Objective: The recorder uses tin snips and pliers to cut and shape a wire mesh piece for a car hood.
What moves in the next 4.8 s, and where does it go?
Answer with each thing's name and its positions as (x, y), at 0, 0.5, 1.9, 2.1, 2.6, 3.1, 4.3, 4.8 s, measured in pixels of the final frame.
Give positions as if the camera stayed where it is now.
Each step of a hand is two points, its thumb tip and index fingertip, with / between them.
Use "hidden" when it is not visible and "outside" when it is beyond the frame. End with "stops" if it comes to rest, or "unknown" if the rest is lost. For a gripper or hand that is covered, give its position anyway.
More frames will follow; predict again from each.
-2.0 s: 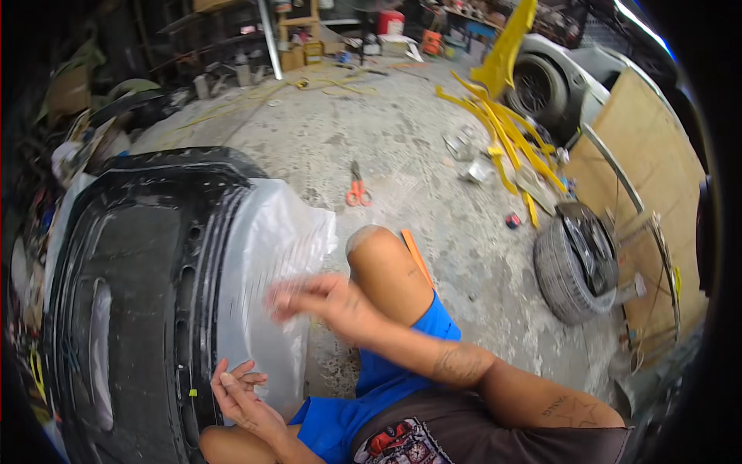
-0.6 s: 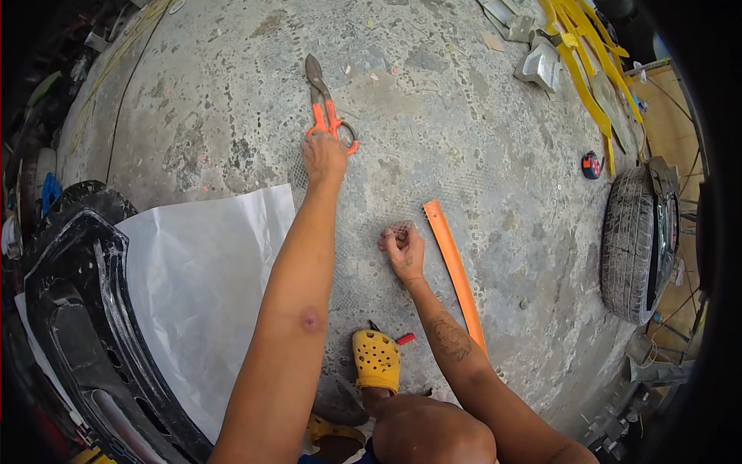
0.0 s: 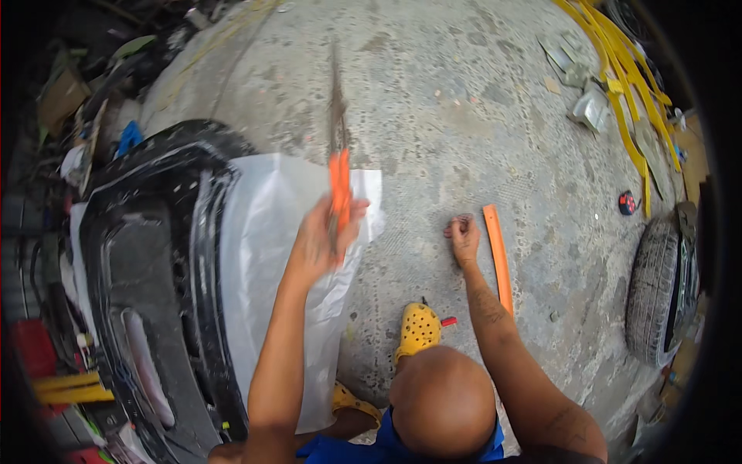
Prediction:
orange-handled tin snips: (339, 157) (262, 434) (336, 429) stops
wire mesh strip: (456, 209) (559, 295) (368, 453) (374, 441) (360, 441) (363, 436) (358, 441) (359, 441)
left hand: (353, 208)/(354, 204) (299, 443)/(287, 428) (358, 449)/(332, 426) (357, 449)/(331, 426) (356, 446)/(333, 426) stops
right hand: (454, 219)/(455, 221) (465, 334)/(454, 316) (327, 433)/(323, 429) (332, 425)/(330, 421) (326, 428)/(326, 424) (327, 425)/(328, 421) (324, 431)/(329, 429) (326, 431)/(333, 429)

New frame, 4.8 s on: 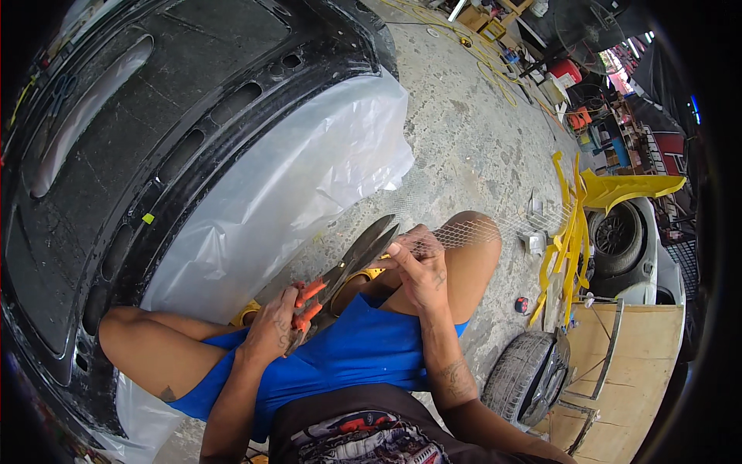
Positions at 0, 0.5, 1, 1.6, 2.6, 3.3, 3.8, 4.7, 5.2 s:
orange-handled tin snips: (330, 280) (328, 280) (318, 269) (248, 263) (156, 205) (231, 256) (272, 255) stops
wire mesh strip: (468, 232) (466, 235) (455, 229) (425, 224) (324, 295) (329, 243) (340, 252) (350, 254) (360, 249)
left hand: (308, 322)/(299, 288) (309, 323)/(300, 286) (310, 299)/(296, 291) (284, 285)/(283, 273) (271, 255)/(263, 235) (244, 300)/(220, 269) (264, 311)/(234, 269) (257, 314)/(246, 277) (262, 310)/(246, 283)
right hand: (390, 245)/(396, 247) (385, 249)/(389, 250) (399, 232)/(393, 231) (370, 261)/(362, 260) (313, 255)/(301, 216) (321, 192)/(345, 193) (334, 200)/(358, 201) (324, 228)/(349, 223) (330, 217)/(352, 216)

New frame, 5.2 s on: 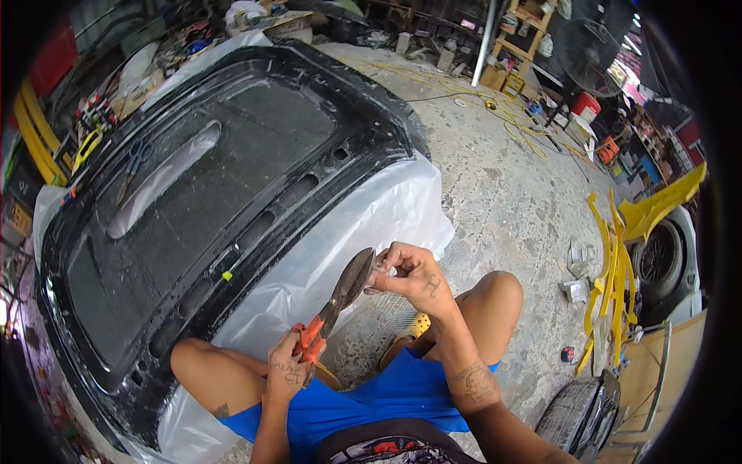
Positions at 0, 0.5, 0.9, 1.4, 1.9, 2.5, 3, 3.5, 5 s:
orange-handled tin snips: (329, 313) (330, 319) (334, 332) (351, 337) (363, 341) (350, 339) stops
wire mesh strip: (393, 299) (445, 254) (494, 236) (472, 344) hidden hidden hidden hidden (455, 345)
left hand: (318, 356)/(307, 334) (326, 355)/(307, 332) (316, 355)/(305, 342) (334, 343)/(324, 333) (348, 360)/(346, 347) (140, 222)/(133, 210) (95, 217)/(80, 203) (87, 212)/(80, 195) unknown
right hand: (371, 278)/(387, 276) (457, 214)/(460, 219) (535, 213)/(531, 214) (485, 328)/(488, 324) (442, 357)/(444, 358) (416, 289)/(421, 281) (354, 263)/(361, 254) (313, 270)/(319, 260) (448, 349)/(459, 347)

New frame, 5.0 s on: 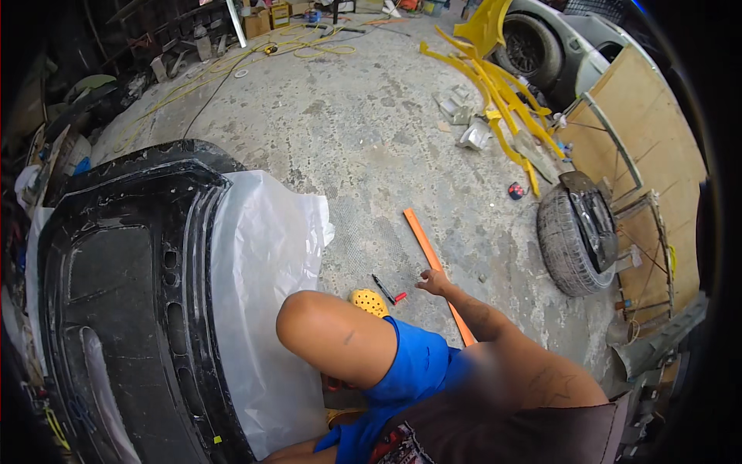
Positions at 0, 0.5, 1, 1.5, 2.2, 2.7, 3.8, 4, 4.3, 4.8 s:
wire mesh strip: (415, 278) (395, 279) (394, 257) (339, 410) (305, 416) (314, 402) (313, 401) (314, 401) stops
blue and orange pliers: hidden (331, 454) outside outside outside outside outside stops
right hand: (413, 287)/(420, 275) (398, 286)/(411, 270) (410, 265)/(412, 259) (421, 393)/(410, 383) (246, 423)/(247, 423) (256, 420)/(257, 417) (260, 422)/(258, 417) stops

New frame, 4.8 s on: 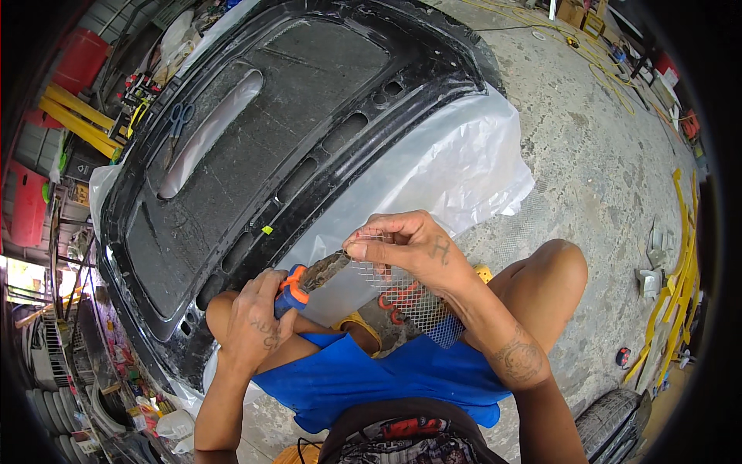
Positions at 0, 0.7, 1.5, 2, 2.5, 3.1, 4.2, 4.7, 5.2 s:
wire mesh strip: (406, 288) (406, 292) (405, 292) (403, 290) (396, 306) (401, 301) (401, 298) (392, 286) (393, 288)
left hand: (289, 302)/(284, 279) (284, 302)/(288, 264) (295, 309)/(290, 279) (301, 306)/(294, 283) (300, 305)/(294, 280) (306, 313)/(302, 277) (299, 306)/(296, 276) (295, 312)/(300, 274) (295, 314)/(295, 282)
right hand: (353, 249)/(345, 244) (353, 243)/(345, 242) (352, 243)/(348, 244) (352, 244)/(349, 242) (352, 253)/(345, 256) (356, 241)/(350, 242) (358, 254)/(351, 254) (358, 253)/(354, 258) (354, 257)/(354, 261)

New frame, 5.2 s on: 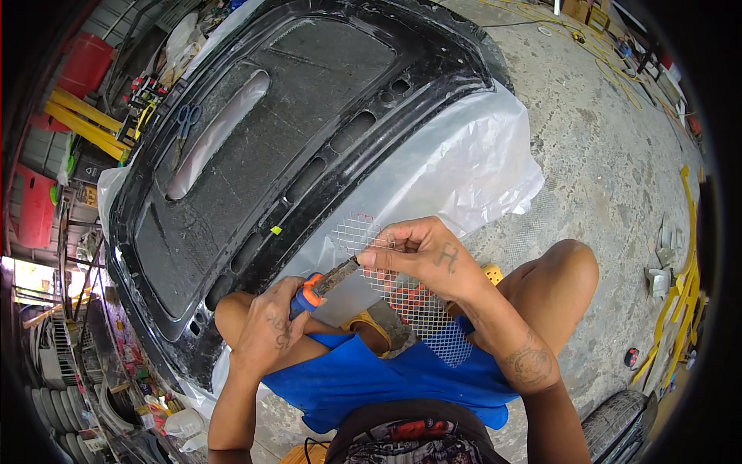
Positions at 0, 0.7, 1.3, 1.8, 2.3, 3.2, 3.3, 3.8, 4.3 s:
wire mesh strip: (402, 290) (396, 291) (396, 292) (396, 296) (400, 288) (383, 281) (385, 280) (385, 279) (379, 286)
left hand: (304, 314)/(304, 283) (309, 311)/(307, 280) (299, 320)/(303, 285) (302, 315)/(305, 283) (307, 325)/(312, 284) (307, 309)/(299, 284) (310, 312)/(306, 286) (297, 319)/(303, 284) (319, 310)/(306, 289)
right hand: (363, 258)/(363, 262) (367, 260)/(360, 261) (364, 262)/(360, 264) (364, 266)/(355, 266) (366, 257)/(362, 260) (364, 271)/(357, 269) (367, 269)/(358, 264) (365, 270)/(360, 267) (364, 276)/(356, 272)

